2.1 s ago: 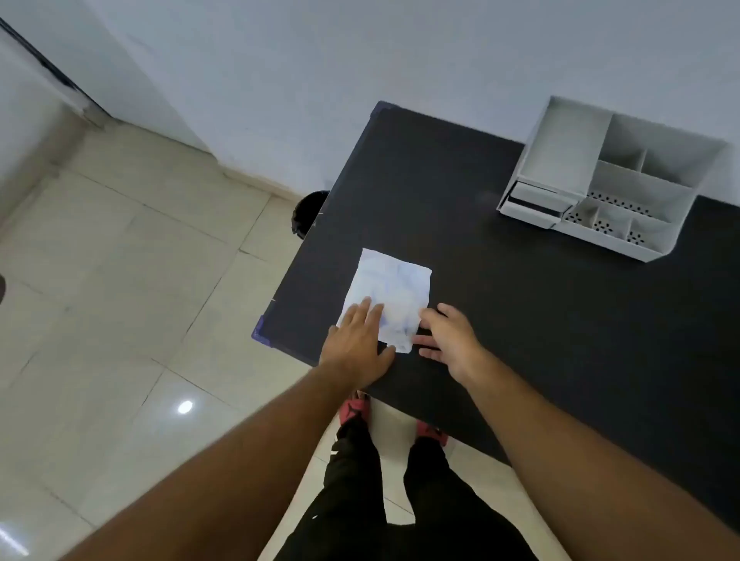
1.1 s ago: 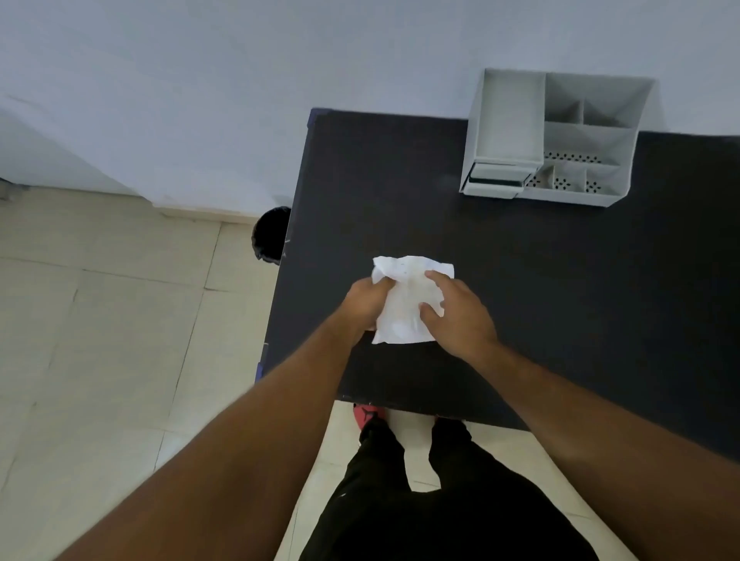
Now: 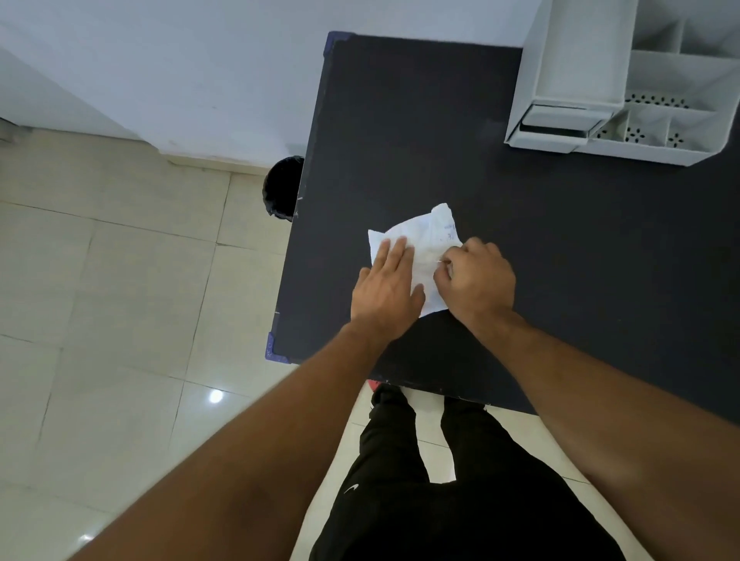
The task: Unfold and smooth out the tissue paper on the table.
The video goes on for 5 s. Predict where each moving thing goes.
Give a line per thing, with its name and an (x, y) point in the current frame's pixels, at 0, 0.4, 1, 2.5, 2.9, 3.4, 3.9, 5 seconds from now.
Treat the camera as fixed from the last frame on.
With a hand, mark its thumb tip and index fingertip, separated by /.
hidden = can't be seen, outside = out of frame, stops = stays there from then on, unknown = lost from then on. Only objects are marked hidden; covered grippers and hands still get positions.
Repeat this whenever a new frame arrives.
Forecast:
white paper wrapper with blue print: (420, 254) (420, 254) (429, 254) (426, 261) (430, 258) (444, 256) (432, 250) (423, 249)
left hand: (417, 280)/(404, 241) (424, 283)/(406, 239) (425, 283)/(409, 236) (388, 253)/(373, 250) (380, 235)/(382, 248) (434, 238)/(397, 250) (385, 219)/(374, 223) (457, 272)/(459, 278)
right hand: (445, 260)/(452, 262) (451, 264)/(453, 270) (454, 252)/(468, 231) (489, 275)/(470, 264) (474, 269)/(487, 256) (495, 273)/(490, 268) (491, 264)/(481, 258) (466, 288)/(465, 279)

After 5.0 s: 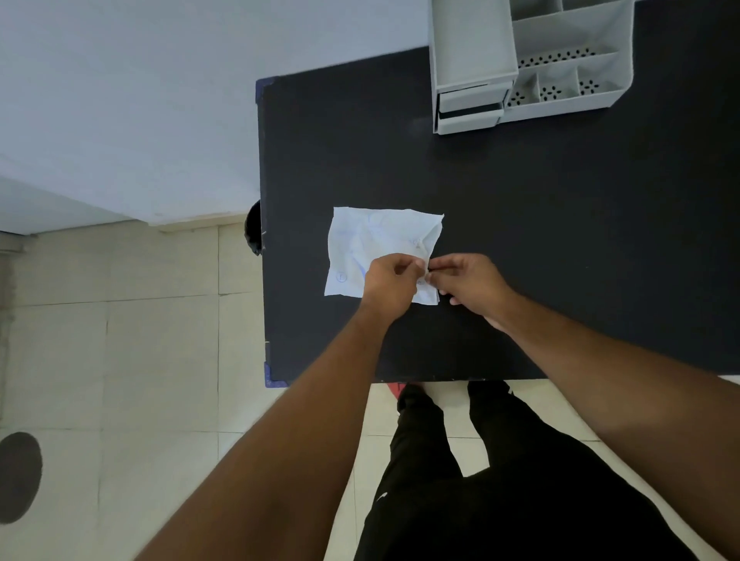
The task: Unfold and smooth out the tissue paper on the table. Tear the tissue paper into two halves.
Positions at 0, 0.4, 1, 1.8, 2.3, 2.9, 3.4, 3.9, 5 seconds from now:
white paper wrapper with blue print: (379, 249) (379, 248) (387, 244) (396, 237) (404, 247) (398, 236) (392, 238) (356, 252) (352, 238)
left hand: (416, 261)/(421, 267) (417, 259)/(423, 269) (418, 255)/(424, 263) (428, 249)/(432, 258) (363, 243)/(335, 243) (369, 212)/(355, 232) (370, 220)/(356, 238) (298, 239)/(265, 230) (366, 269)/(360, 286)
right hand: (428, 274)/(426, 266) (429, 260)/(426, 259) (436, 243)/(434, 248) (469, 249)/(462, 248) (490, 226)/(468, 240) (469, 226)/(451, 245) (461, 228)/(444, 245) (442, 232)/(435, 246) (405, 258)/(403, 259)

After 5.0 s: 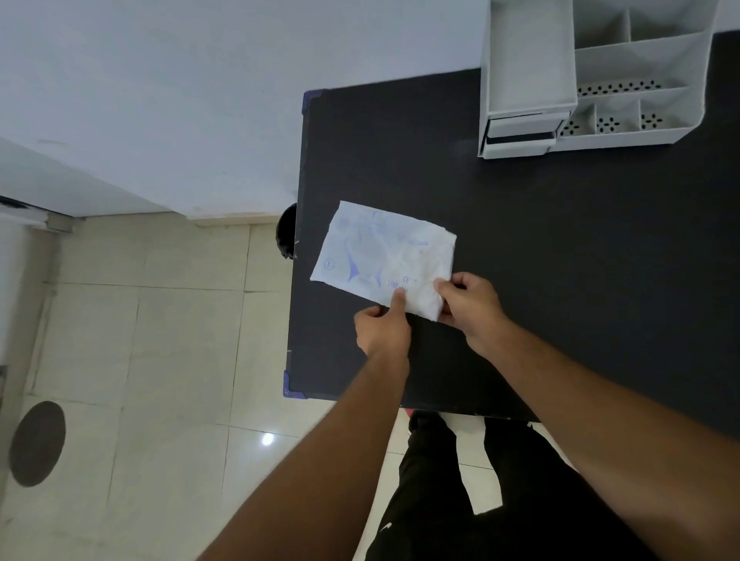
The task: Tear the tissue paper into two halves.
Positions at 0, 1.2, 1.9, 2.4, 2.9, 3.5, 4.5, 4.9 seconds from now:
white paper wrapper with blue print: (385, 257) (351, 254) (363, 270) (364, 272) (368, 275) (382, 271) (407, 254) (392, 253)
plain white folded tissue: hidden (429, 273) (438, 279) (451, 275) (469, 280) (487, 243) (527, 245) (541, 250)
left hand: (396, 290)/(388, 306) (395, 270)/(401, 239) (407, 280)/(415, 246) (416, 272)/(416, 247) (426, 267)/(422, 245) (429, 218)/(442, 231) (457, 258)/(452, 245) (441, 255)/(424, 229)
right hand: (437, 283)/(435, 283) (436, 269)/(434, 251) (430, 256)/(430, 253) (444, 277)/(447, 260) (464, 263)/(467, 260) (498, 221)/(504, 212) (537, 226)/(534, 225) (555, 232)/(549, 232)

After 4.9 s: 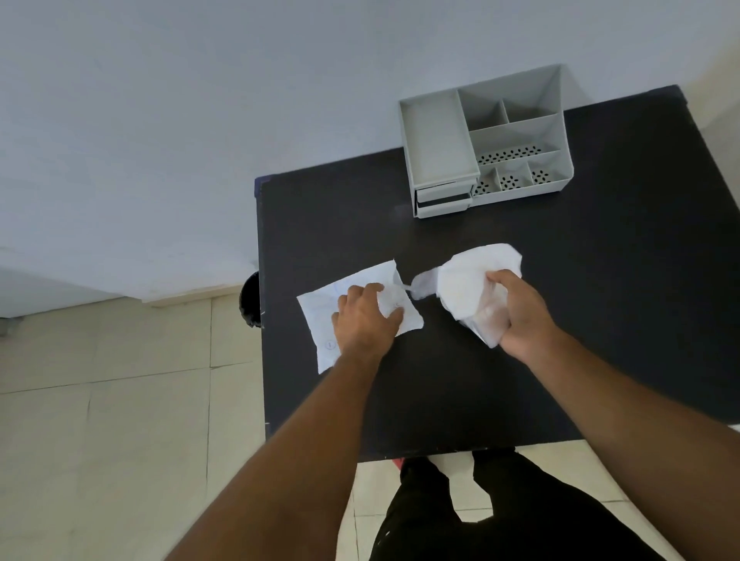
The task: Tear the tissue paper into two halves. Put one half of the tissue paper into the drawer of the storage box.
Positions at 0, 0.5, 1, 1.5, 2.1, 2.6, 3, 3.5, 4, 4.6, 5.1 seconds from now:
white paper wrapper with blue print: (353, 312) (358, 297) stops
plain white folded tissue: (478, 290) (445, 253) (391, 249) (389, 216) (390, 224) (393, 248) (396, 252) (428, 229) (455, 214) (453, 224) (451, 223)
small grey plastic drawer: (445, 192) (445, 192) (445, 192) (448, 183) (452, 197) (453, 217) (451, 222) (483, 166) stops
left hand: (397, 306)/(378, 285) (425, 235)/(428, 251) (380, 251)/(374, 248) (383, 216)/(370, 227) (380, 222)/(370, 235) (374, 239)/(374, 254) (376, 244)/(376, 259) (411, 229)/(415, 238) (427, 214)/(411, 216) (432, 235)/(422, 245) (446, 256)/(440, 225)
right hand: (484, 274)/(480, 275) (450, 234)/(447, 228) (429, 214)/(417, 225) (443, 190)/(440, 191) (448, 224)/(447, 237) (456, 263)/(454, 273) (459, 266)/(453, 278) (460, 211)/(453, 226) (477, 206)/(473, 204) (468, 209)/(467, 199) (470, 209)/(465, 198)

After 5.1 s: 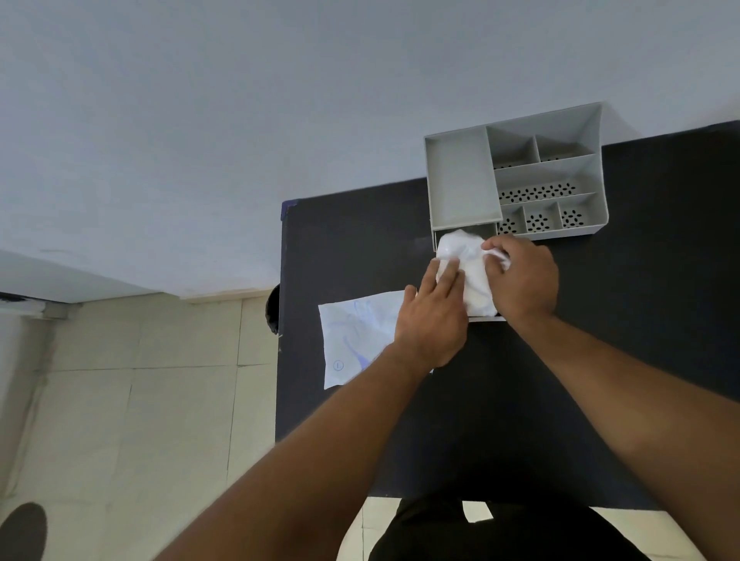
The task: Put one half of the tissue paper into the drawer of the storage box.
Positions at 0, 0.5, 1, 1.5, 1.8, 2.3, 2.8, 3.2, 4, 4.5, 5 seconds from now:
plain white folded tissue: (468, 270) (477, 267) (476, 262) (465, 255) (465, 254) (464, 254) (465, 254) (465, 249) (465, 243) (468, 239) (475, 233)
small grey plastic drawer: (469, 295) (469, 295) (469, 295) (469, 295) (469, 295) (469, 295) (469, 295) (492, 261) (485, 256) (481, 244) (478, 232)
left hand: (460, 304)/(456, 269) (477, 303)/(462, 268) (497, 309)/(484, 266) (473, 304)/(467, 265) (465, 309)/(471, 265) (472, 306)/(471, 269) (468, 328)/(471, 265) (460, 327)/(469, 262) (457, 303)/(469, 250) (460, 276)/(466, 244) (462, 269)/(468, 238)
right hand: (489, 257)/(485, 244) (487, 283)/(502, 255) (495, 281)/(507, 264) (474, 285)/(477, 276) (471, 289)/(474, 293) (476, 297)/(474, 286) (463, 308)/(472, 272) (458, 324)/(471, 271) (461, 308)/(472, 263) (470, 282)/(475, 254) (472, 264)/(474, 239)

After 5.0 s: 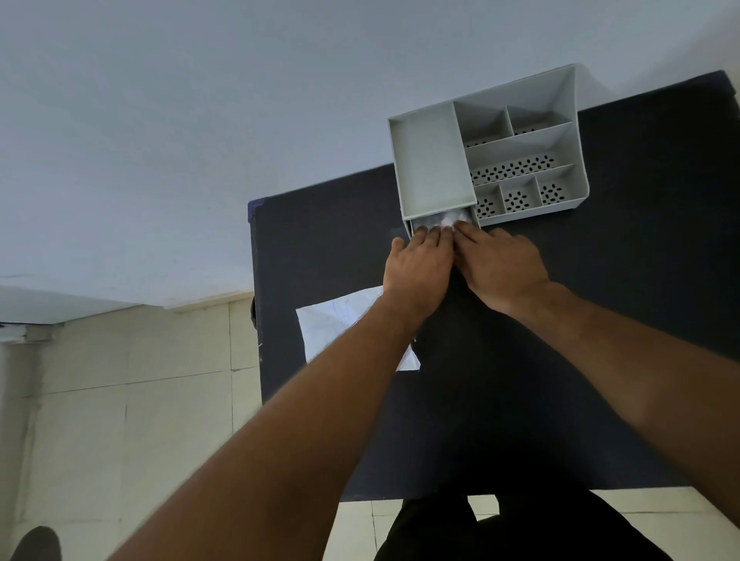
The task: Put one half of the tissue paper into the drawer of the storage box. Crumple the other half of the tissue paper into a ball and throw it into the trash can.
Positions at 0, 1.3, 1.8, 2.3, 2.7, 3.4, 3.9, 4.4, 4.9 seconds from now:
white paper wrapper with blue print: (341, 323) (341, 323) (341, 323) (351, 337) (364, 358) (289, 349) (270, 376) (209, 472) (87, 537)
left hand: (439, 260)/(442, 225) (424, 233)/(432, 196) (430, 234)/(428, 205) (385, 336)/(354, 302) (356, 367)/(325, 335) (279, 375)/(283, 369) (236, 408)/(264, 399) (172, 533)/(188, 495) outside/(58, 560)
right hand: (448, 253)/(449, 226) (455, 229)/(449, 192) (450, 229)/(446, 191) (392, 353)/(389, 296) (365, 381)/(343, 324) (277, 389)/(265, 347) (242, 404)/(271, 401) (179, 523)/(184, 490) outside

